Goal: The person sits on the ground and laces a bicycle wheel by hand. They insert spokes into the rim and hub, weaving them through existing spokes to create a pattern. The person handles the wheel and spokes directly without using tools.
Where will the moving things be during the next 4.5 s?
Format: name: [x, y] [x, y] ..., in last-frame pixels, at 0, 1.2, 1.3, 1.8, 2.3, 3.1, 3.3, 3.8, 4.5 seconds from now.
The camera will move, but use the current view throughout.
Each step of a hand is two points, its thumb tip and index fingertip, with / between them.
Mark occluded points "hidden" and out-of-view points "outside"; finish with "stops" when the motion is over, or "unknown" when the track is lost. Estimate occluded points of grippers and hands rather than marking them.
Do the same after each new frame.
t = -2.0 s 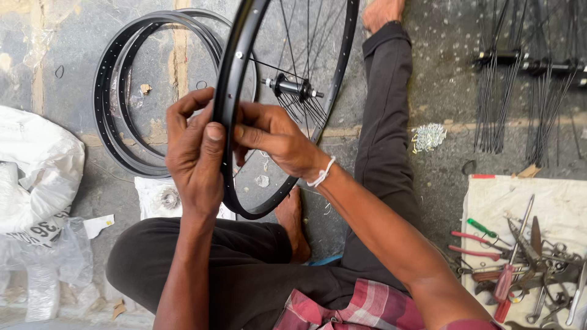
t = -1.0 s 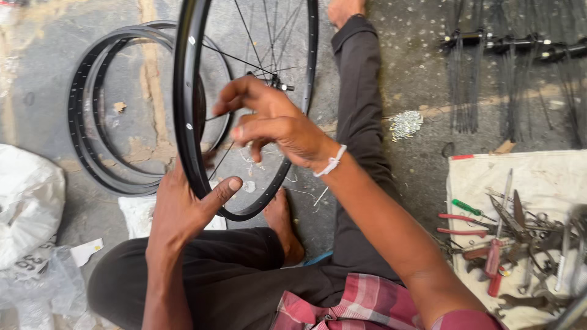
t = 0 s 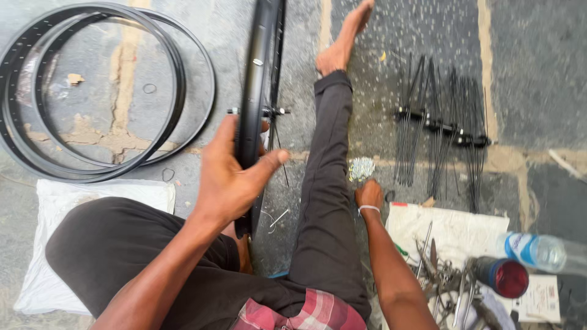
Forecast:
black bicycle wheel with hub and spokes: [260, 111] [240, 123] [242, 122] [257, 118] [270, 119] [274, 121] [274, 120] [277, 118] [286, 118]
left hand: [284, 153]/[261, 138] [296, 150]/[278, 129] [293, 148]/[275, 131] [242, 147]/[240, 127] [207, 156]/[204, 127] [202, 157]/[203, 129] [204, 155]/[204, 129] [204, 149]/[207, 123] [218, 124]/[215, 95]
right hand: [362, 187]/[365, 187] [261, 135]/[260, 113] [262, 135]/[262, 107] [263, 137]/[252, 148] [224, 169]/[209, 152] [228, 163]/[209, 154] [215, 165]/[195, 156] [230, 133]/[205, 148] [242, 141]/[244, 123]

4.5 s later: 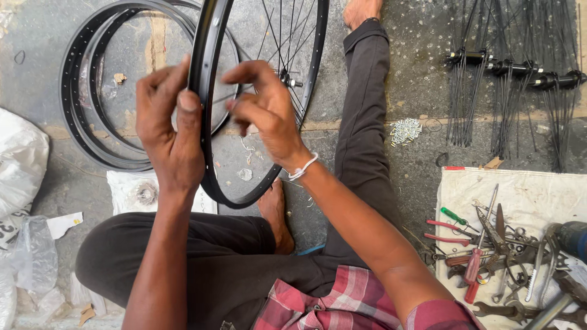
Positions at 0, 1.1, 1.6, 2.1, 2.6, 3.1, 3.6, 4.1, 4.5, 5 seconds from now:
black bicycle wheel with hub and spokes: [269, 78] [267, 69] [266, 71] [263, 72] [240, 72] [223, 85] [218, 85] [214, 86] [212, 84] [248, 86]
left hand: [187, 95]/[186, 64] [273, 127]/[247, 123] [279, 124]/[268, 82] [278, 126]/[248, 119] [285, 117]/[258, 98] [285, 122]/[255, 90] [290, 121]/[263, 92] [280, 112]/[263, 96] [265, 122]/[248, 99] [211, 117]/[208, 85]
right hand: [238, 111]/[238, 90] [294, 85]/[297, 93] [291, 112]/[278, 97] [415, 136]/[419, 131] [407, 123]/[411, 125] [239, 103]/[218, 78] [247, 104]/[239, 84] [226, 104]/[226, 93] [220, 113]/[235, 102] [251, 114]/[228, 107]

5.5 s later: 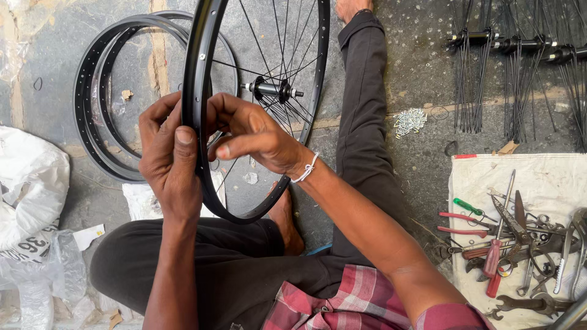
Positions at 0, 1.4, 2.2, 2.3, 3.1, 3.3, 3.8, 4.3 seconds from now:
black bicycle wheel with hub and spokes: [266, 90] [253, 77] [244, 84] [239, 86] [199, 101] [196, 102] [210, 106] [245, 105]
left hand: [188, 129]/[192, 102] [264, 126]/[233, 128] [268, 131]/[242, 129] [269, 130]/[239, 120] [241, 122]/[216, 78] [241, 121]/[219, 77] [253, 127]/[228, 78] [182, 154]/[196, 142]
right hand: [224, 146]/[204, 125] [387, 130]/[385, 121] [404, 147]/[405, 136] [406, 146]/[409, 135] [198, 96]/[177, 76] [195, 98]/[163, 77] [200, 97]/[160, 69] [223, 131]/[241, 147]

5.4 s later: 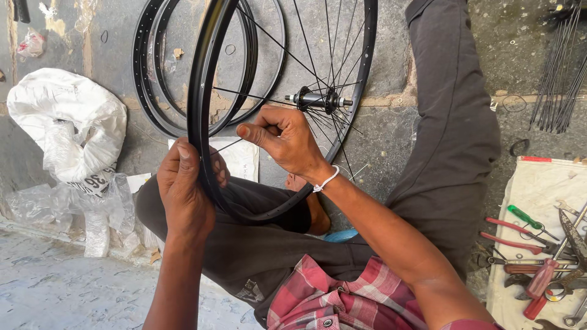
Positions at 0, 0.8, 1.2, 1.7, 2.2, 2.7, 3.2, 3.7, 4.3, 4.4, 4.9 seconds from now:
black bicycle wheel with hub and spokes: [303, 98] [303, 96] [302, 98] [296, 97] [299, 91] [299, 93] [298, 96] [285, 83] stops
left hand: [181, 147]/[204, 154] [201, 167]/[199, 150] [200, 165]/[199, 150] [198, 158]/[208, 130] [199, 155]/[208, 126] [199, 158]/[207, 127] [202, 154]/[209, 126] [307, 93]/[296, 73] [282, 116]/[276, 116] [288, 116]/[279, 117] [290, 121]/[282, 125]
right hand: [239, 134]/[261, 144] [243, 132]/[260, 144] [239, 130]/[251, 145] [218, 159]/[205, 148] [219, 146]/[209, 146] [229, 151]/[215, 139] [232, 169]/[222, 140] [191, 73]/[193, 35] [197, 76]/[199, 47] stops

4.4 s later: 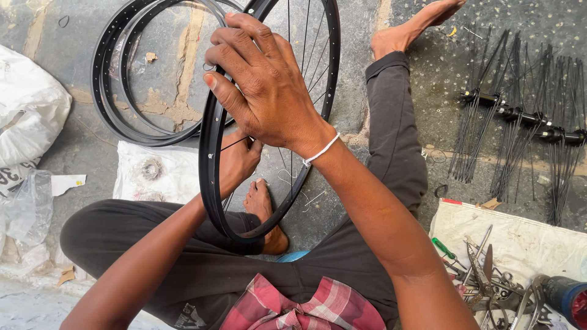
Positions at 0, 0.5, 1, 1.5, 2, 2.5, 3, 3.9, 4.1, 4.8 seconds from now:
black bicycle wheel with hub and spokes: [271, 110] [267, 111] [270, 111] [274, 110] [284, 113] [286, 109] [281, 100] stops
left hand: [263, 138]/[254, 139] [264, 143]/[255, 146] [269, 143]/[269, 144] [262, 136]/[261, 140] [251, 67]/[257, 53] [277, 54]/[274, 47] [275, 150]/[254, 118] [280, 160]/[257, 137] [281, 162]/[256, 140] [282, 162]/[261, 132]
right hand: [210, 82]/[214, 62] [209, 83]/[212, 63] [210, 83]/[212, 61] [215, 86]/[216, 62] [241, 85]/[242, 58] [250, 48]/[253, 30] [295, 147]/[294, 144] [304, 114]/[308, 125] [308, 120]/[311, 126] [288, 139]/[294, 117]

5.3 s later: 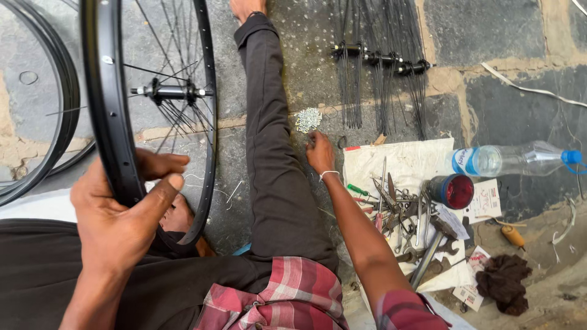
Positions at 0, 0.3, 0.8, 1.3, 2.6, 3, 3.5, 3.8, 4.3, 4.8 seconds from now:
black bicycle wheel with hub and spokes: [165, 92] [164, 95] [156, 108] [126, 134] [174, 128] [175, 125] [179, 120] [179, 122] [155, 126] [186, 80]
left hand: [177, 177]/[162, 168] [192, 184]/[159, 154] [198, 171]/[166, 149] [198, 173]/[168, 153] [130, 198]/[118, 169] [99, 209]/[90, 181] [91, 213]/[83, 182] [89, 215]/[85, 183] [166, 265]/[112, 217] [214, 164]/[168, 149]
right hand: [308, 144]/[312, 137] [306, 132]/[312, 131] [301, 93]/[297, 89] [161, 170]/[138, 145] [165, 200]/[144, 185] [124, 204]/[102, 197] [130, 218]/[104, 197] [116, 209]/[102, 216] [294, 123]/[292, 122] [312, 141]/[314, 137]

